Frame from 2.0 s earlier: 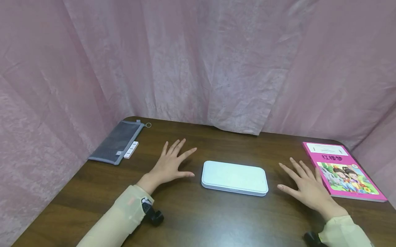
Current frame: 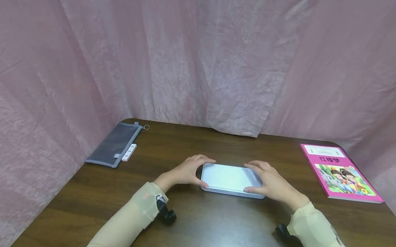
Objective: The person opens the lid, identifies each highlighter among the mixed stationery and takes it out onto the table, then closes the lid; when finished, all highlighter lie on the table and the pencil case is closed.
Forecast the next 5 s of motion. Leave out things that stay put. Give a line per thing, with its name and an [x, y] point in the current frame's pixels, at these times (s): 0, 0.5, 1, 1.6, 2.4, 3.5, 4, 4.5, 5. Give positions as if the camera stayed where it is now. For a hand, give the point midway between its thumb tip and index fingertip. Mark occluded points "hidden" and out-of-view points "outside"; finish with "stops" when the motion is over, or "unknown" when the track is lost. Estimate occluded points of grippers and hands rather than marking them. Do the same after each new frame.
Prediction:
left hand: [211, 174] [211, 177] [211, 176] [211, 176] [211, 176] [207, 173] [201, 173] [202, 176] [205, 175]
right hand: [241, 176] [238, 178] [237, 179] [237, 179] [236, 178] [238, 176] [243, 174] [248, 165] [251, 157]

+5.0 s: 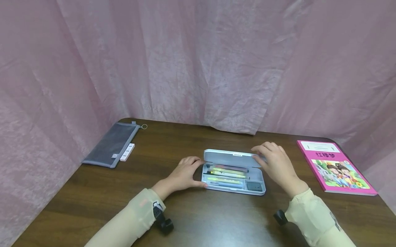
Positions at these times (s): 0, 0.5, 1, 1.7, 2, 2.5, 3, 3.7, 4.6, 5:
right hand: [251, 154] [250, 147] [249, 147] [245, 151] [242, 154] [241, 156] [241, 156] [244, 152] [253, 152] [253, 163]

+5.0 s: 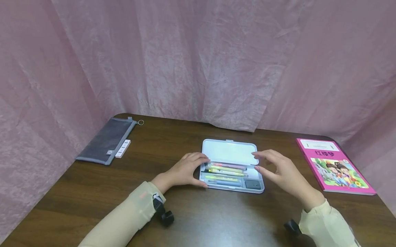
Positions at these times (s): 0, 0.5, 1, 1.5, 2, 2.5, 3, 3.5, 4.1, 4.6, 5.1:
white and yellow-green highlighter: [226, 172] [226, 172] [226, 172] [226, 172] [227, 173] [228, 173] [230, 170] [235, 165] [257, 160] [272, 161] [279, 167]
right hand: [253, 162] [250, 173] [246, 175] [243, 176] [242, 176] [242, 176] [246, 172] [255, 168] [272, 163] [286, 166] [293, 173]

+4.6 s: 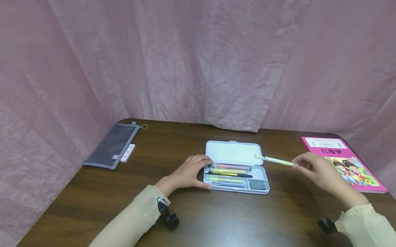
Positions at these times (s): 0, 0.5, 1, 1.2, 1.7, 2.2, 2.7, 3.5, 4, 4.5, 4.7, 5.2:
white and yellow-green highlighter: [275, 161] [283, 166] [289, 170] stops
right hand: [291, 165] [298, 173] [303, 176] [303, 177] [301, 178] [301, 177] [303, 164] [271, 156] [251, 162] [239, 169] [236, 171] [234, 173]

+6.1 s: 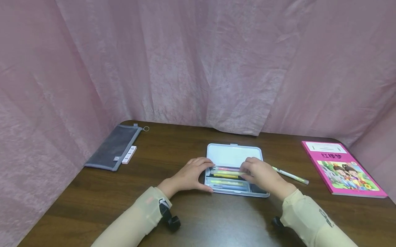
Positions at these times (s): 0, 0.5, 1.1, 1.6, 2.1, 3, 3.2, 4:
pale yellow highlighter: [230, 173] [235, 170] [258, 165] [272, 164] [280, 169] [285, 176] stops
right hand: [239, 175] [250, 172] [267, 169] [281, 169] [289, 174] [293, 181] stops

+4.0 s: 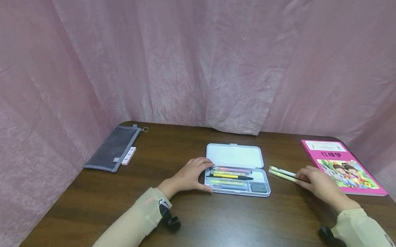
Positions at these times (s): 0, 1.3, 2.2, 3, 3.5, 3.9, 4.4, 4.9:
pale yellow highlighter: [286, 177] [295, 180] stops
right hand: [293, 180] [292, 163] [259, 164] [242, 171] [238, 173] [237, 173] [238, 173] [241, 172]

